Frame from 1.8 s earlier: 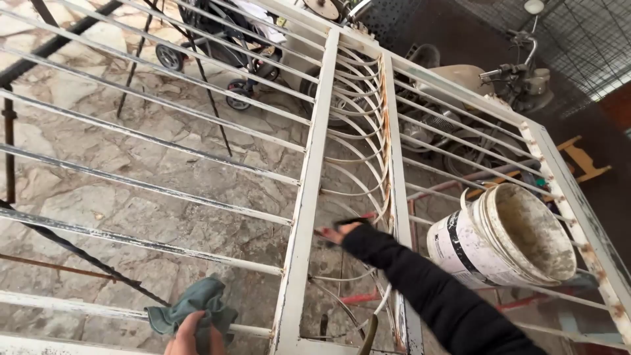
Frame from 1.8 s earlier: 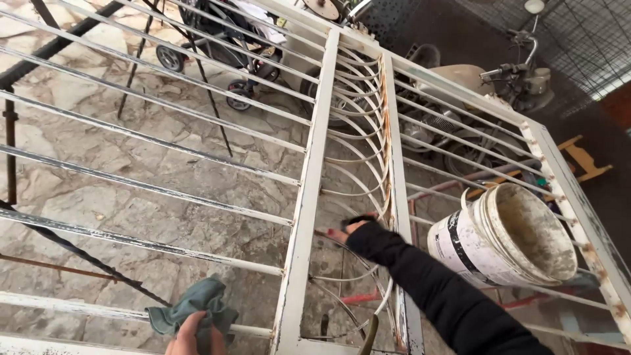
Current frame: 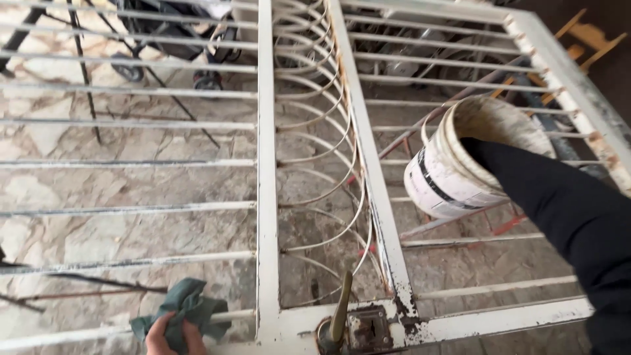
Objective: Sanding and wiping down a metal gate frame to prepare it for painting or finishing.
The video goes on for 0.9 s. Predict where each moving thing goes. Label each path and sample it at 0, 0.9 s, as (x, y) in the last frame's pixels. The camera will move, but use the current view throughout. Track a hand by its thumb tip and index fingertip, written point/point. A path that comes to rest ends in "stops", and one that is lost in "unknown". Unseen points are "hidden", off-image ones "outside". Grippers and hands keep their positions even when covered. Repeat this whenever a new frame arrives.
right hand: (463, 128)/(467, 138) (481, 145)/(484, 143)

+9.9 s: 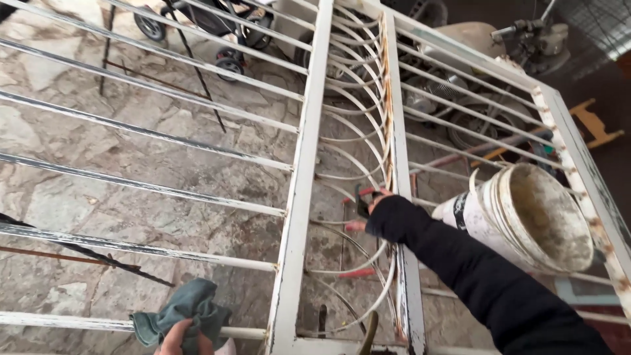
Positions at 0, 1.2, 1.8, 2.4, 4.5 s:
green cloth rag: hidden (189, 306) (189, 310) (190, 310) (222, 298)
dark sandpaper sheet: (362, 202) (321, 211) (319, 221) (364, 217) (544, 206)
right hand: (344, 232)/(377, 221) (325, 206)/(327, 228) (309, 247)/(319, 215) (349, 233)/(356, 213) (567, 202)/(575, 189)

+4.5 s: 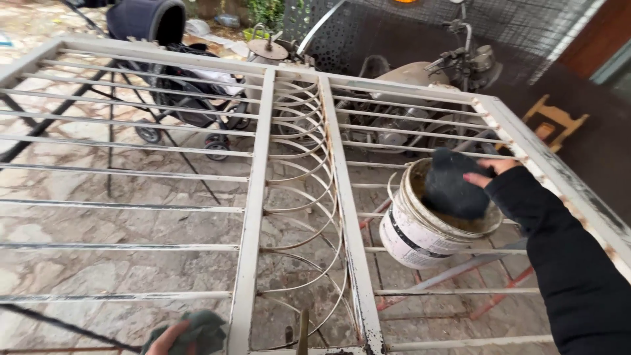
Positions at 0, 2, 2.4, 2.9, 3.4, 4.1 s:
green cloth rag: (192, 332) (435, 322) (404, 263) (350, 206) (356, 209) (356, 201)
dark sandpaper sheet: (454, 185) (176, 216) (142, 213) (149, 221) (152, 220) (164, 232)
left hand: (193, 350)/(191, 322) (175, 215)/(181, 209) (146, 208)/(158, 208) (153, 218)/(167, 218) (156, 217)/(170, 215) (166, 230)/(177, 224)
right hand: (464, 176)/(474, 165) (439, 320)/(460, 294) (428, 251)/(430, 241) (351, 202)/(357, 199) (353, 200)/(365, 194) (356, 202)/(364, 190)

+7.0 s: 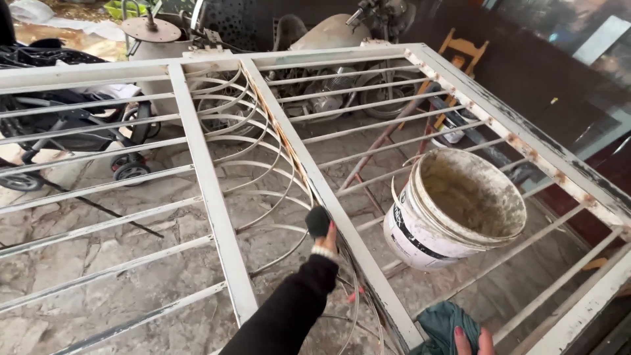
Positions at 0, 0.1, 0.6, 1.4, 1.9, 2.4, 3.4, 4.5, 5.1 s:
green cloth rag: (446, 328) (446, 328) (445, 334) (444, 346) (443, 341) (445, 346) (436, 347) (438, 345) (434, 354)
dark sandpaper sheet: (317, 221) (319, 222) (317, 222) (320, 221) (324, 227) (321, 220) (320, 236) (314, 212) (297, 206)
left hand: (333, 219)/(327, 211) (334, 222)/(325, 216) (333, 226)/(332, 223) (336, 216)/(319, 207) (341, 229)/(339, 225) (338, 216)/(321, 206) (327, 232)/(322, 220) (328, 211)/(311, 199) (309, 207)/(301, 196)
right hand: (461, 325)/(468, 329) (461, 325)/(472, 328) (457, 328)/(462, 341) (455, 331)/outside (455, 323)/(478, 331) (455, 329)/(481, 333) (453, 325)/(466, 327) (453, 325)/(474, 326) (451, 324)/(460, 330)

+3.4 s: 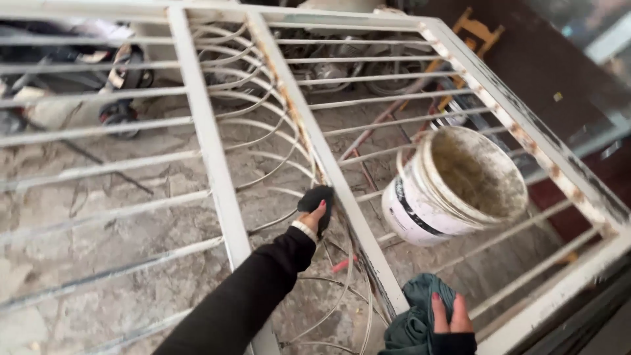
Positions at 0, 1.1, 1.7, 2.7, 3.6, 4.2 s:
dark sandpaper sheet: (317, 203) (315, 178) (299, 169) (317, 193) (317, 199) (324, 199)
left hand: (324, 200)/(319, 188) (329, 178)/(313, 164) (311, 171)/(303, 160) (330, 195)/(320, 181) (331, 199)/(321, 186) (340, 199)/(328, 182)

